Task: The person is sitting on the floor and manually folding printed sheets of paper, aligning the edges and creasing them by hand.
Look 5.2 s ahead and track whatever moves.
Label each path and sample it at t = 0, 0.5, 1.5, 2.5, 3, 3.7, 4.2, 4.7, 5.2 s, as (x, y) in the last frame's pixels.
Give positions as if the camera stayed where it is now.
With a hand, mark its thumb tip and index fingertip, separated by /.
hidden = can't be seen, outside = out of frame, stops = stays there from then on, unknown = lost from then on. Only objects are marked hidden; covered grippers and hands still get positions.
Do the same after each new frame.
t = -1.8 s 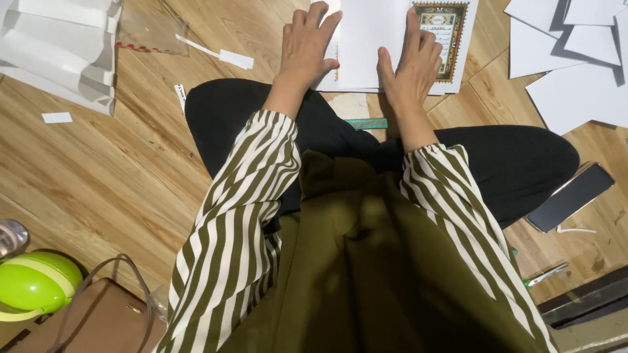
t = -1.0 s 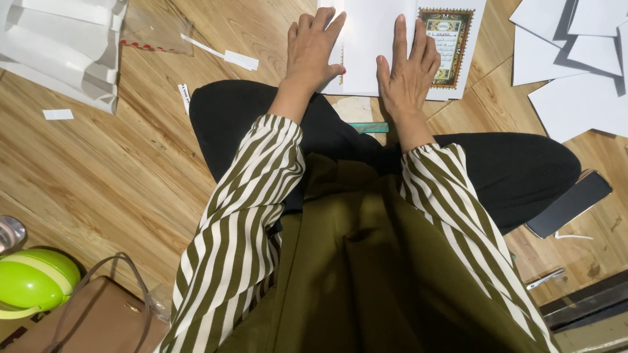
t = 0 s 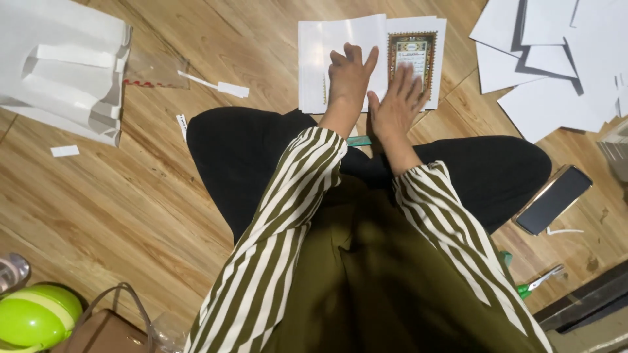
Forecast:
printed paper sheet: (353, 61) (353, 64) (355, 64) (549, 29) hidden hidden hidden hidden hidden
printed paper sheet: (416, 57) (416, 57) (416, 57) (416, 57) (374, 83) (347, 81) (358, 59) (345, 58) (343, 57)
left hand: (360, 91)/(373, 46) (352, 81)/(371, 49) (354, 87)/(369, 49) (354, 113)/(360, 86) (354, 114)/(359, 85) (325, 78)/(313, 88) (322, 88)/(322, 50) stops
right hand: (368, 89)/(403, 65) (388, 64)/(441, 50) (386, 109)/(440, 62) (469, 57)/(465, 65) (435, 82)/(439, 83) (359, 77)/(380, 50) (366, 71)/(387, 36) (354, 72)/(372, 39) (353, 73)/(371, 41)

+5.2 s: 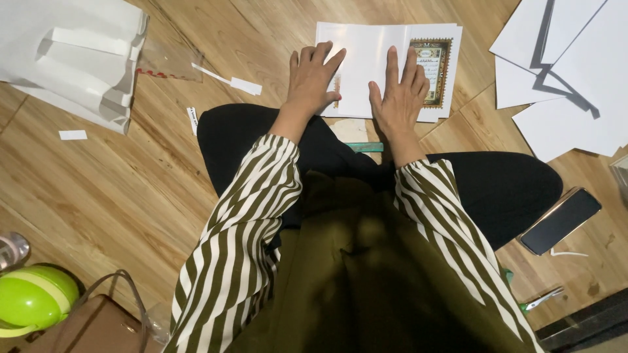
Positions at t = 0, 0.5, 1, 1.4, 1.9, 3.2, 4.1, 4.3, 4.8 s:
printed paper sheet: (373, 71) (370, 70) (372, 70) (378, 86) (375, 74) (399, 86) hidden hidden hidden
printed paper sheet: (437, 72) (437, 72) (437, 72) (437, 72) (437, 72) (437, 72) (397, 68) (373, 68) (380, 68)
left hand: (337, 98)/(342, 52) (337, 97)/(342, 51) (362, 88)/(379, 61) (369, 96)/(388, 66) (368, 88)/(383, 66) (379, 113)/(381, 72) (373, 84)/(384, 94) (356, 84)/(343, 94) (344, 93)/(344, 49)
right hand: (371, 81)/(393, 50) (370, 81)/(392, 50) (371, 82)/(393, 50) (394, 113)/(448, 85) (401, 86)/(470, 65) (398, 89)/(403, 92) (390, 100)/(392, 91) (370, 104)/(363, 98) (385, 75)/(415, 42)

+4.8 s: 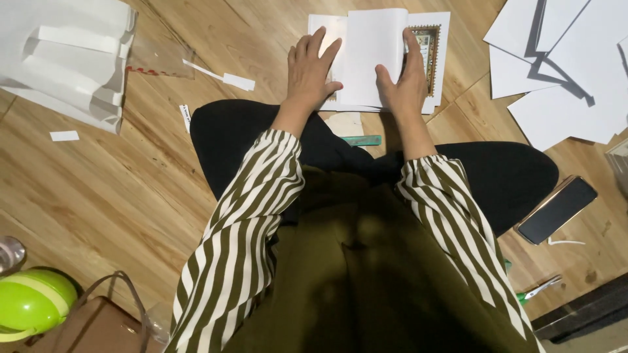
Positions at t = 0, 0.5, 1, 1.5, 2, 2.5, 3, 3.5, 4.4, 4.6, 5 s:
printed paper sheet: (375, 59) (367, 59) (366, 59) (365, 58) (365, 60) (368, 63) (367, 59) (367, 62) (370, 64) (370, 67) (461, 22)
left hand: (339, 85)/(338, 41) (336, 89)/(334, 36) (334, 89)/(335, 35) (335, 90)/(335, 34) (331, 75)/(344, 28) (367, 81)/(389, 54) (368, 82)/(389, 54) (369, 82)/(386, 56) (362, 108)/(370, 68) (368, 112)/(368, 75) (366, 96)/(362, 60)
right hand: (379, 65)/(409, 32) (374, 65)/(394, 33) (371, 67)/(391, 33) (369, 66)/(390, 34) (369, 68)/(391, 36) (400, 102)/(453, 89) (399, 99)/(459, 73) (403, 22)/outside (386, 91)/(405, 81) (386, 92)/(401, 87) (461, 63)/(479, 60)

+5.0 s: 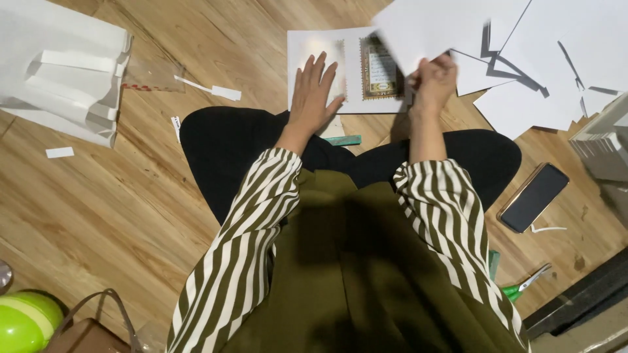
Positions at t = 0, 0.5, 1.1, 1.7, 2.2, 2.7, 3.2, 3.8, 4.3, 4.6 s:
printed paper sheet: (351, 71) (356, 66) (330, 64) (348, 52) (340, 60) (341, 58) (341, 60) stops
left hand: (342, 97)/(335, 65) (327, 102)/(326, 71) (319, 78)/(305, 87) (315, 92)/(313, 54) (310, 92)/(309, 51) (310, 90)/(312, 48) (311, 91)/(313, 48) (311, 91)/(314, 49) (331, 89)/(345, 70) (329, 96)/(357, 63)
right hand: (423, 63)/(438, 60) (415, 77)/(416, 84) (337, 80)/(340, 65) (356, 63)/(377, 35) (341, 72)/(355, 41) (342, 72)/(355, 40) (343, 71)/(356, 40) (345, 72)/(357, 40) (344, 77)/(356, 44) (361, 110)/(407, 85)

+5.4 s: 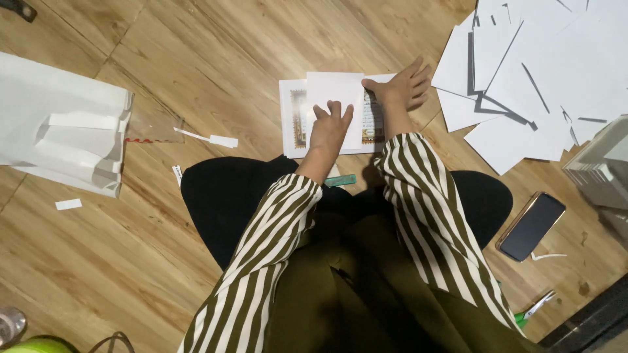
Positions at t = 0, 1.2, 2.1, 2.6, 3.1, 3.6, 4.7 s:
printed paper sheet: (335, 106) (372, 80) hidden hidden hidden hidden hidden
printed paper sheet: (371, 123) (371, 123) (341, 122) (341, 121) (338, 124) (314, 122) (309, 120)
left hand: (325, 138)/(350, 107) (330, 142)/(321, 110) (308, 146)/(302, 115) (321, 160)/(320, 127) (324, 159)/(320, 134) (307, 124)/(302, 125) (292, 144)/(287, 104)
right hand: (362, 87)/(421, 61) (383, 112)/(394, 104) (393, 124)/(398, 122) (392, 125)/(404, 122) (375, 116)/(385, 117) (339, 124)/(343, 104) (318, 119)/(330, 93)

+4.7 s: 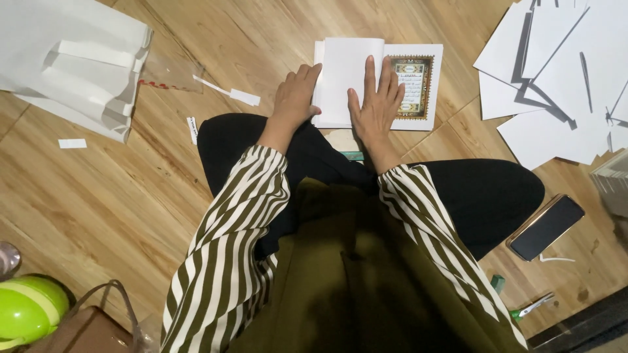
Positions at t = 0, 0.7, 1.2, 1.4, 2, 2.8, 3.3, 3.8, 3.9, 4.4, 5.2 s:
printed paper sheet: (349, 82) (349, 83) (352, 83) (353, 87) (352, 81) (355, 88) (478, 43) (618, 51) stops
printed paper sheet: (414, 86) (414, 86) (414, 86) (414, 86) (414, 86) (414, 86) (414, 86) (395, 104) (395, 108) (395, 112) (379, 104)
left hand: (318, 112)/(319, 67) (317, 113)/(320, 65) (334, 99)/(347, 81) (331, 113)/(352, 79) (333, 110)/(358, 75) (332, 113)/(358, 76) (366, 128)/(374, 90) (361, 120)/(368, 113) (367, 125)/(367, 117) (366, 95)/(370, 98) (344, 93)/(348, 100)
right hand: (352, 87)/(370, 59) (349, 88)/(367, 59) (350, 91)/(369, 62) (362, 108)/(390, 83) (379, 81)/(440, 62) (367, 127)/(391, 104) (455, 82)/(460, 79) (426, 108)/(439, 105) (429, 101)/(437, 102) (368, 112)/(387, 95) (373, 91)/(392, 72)

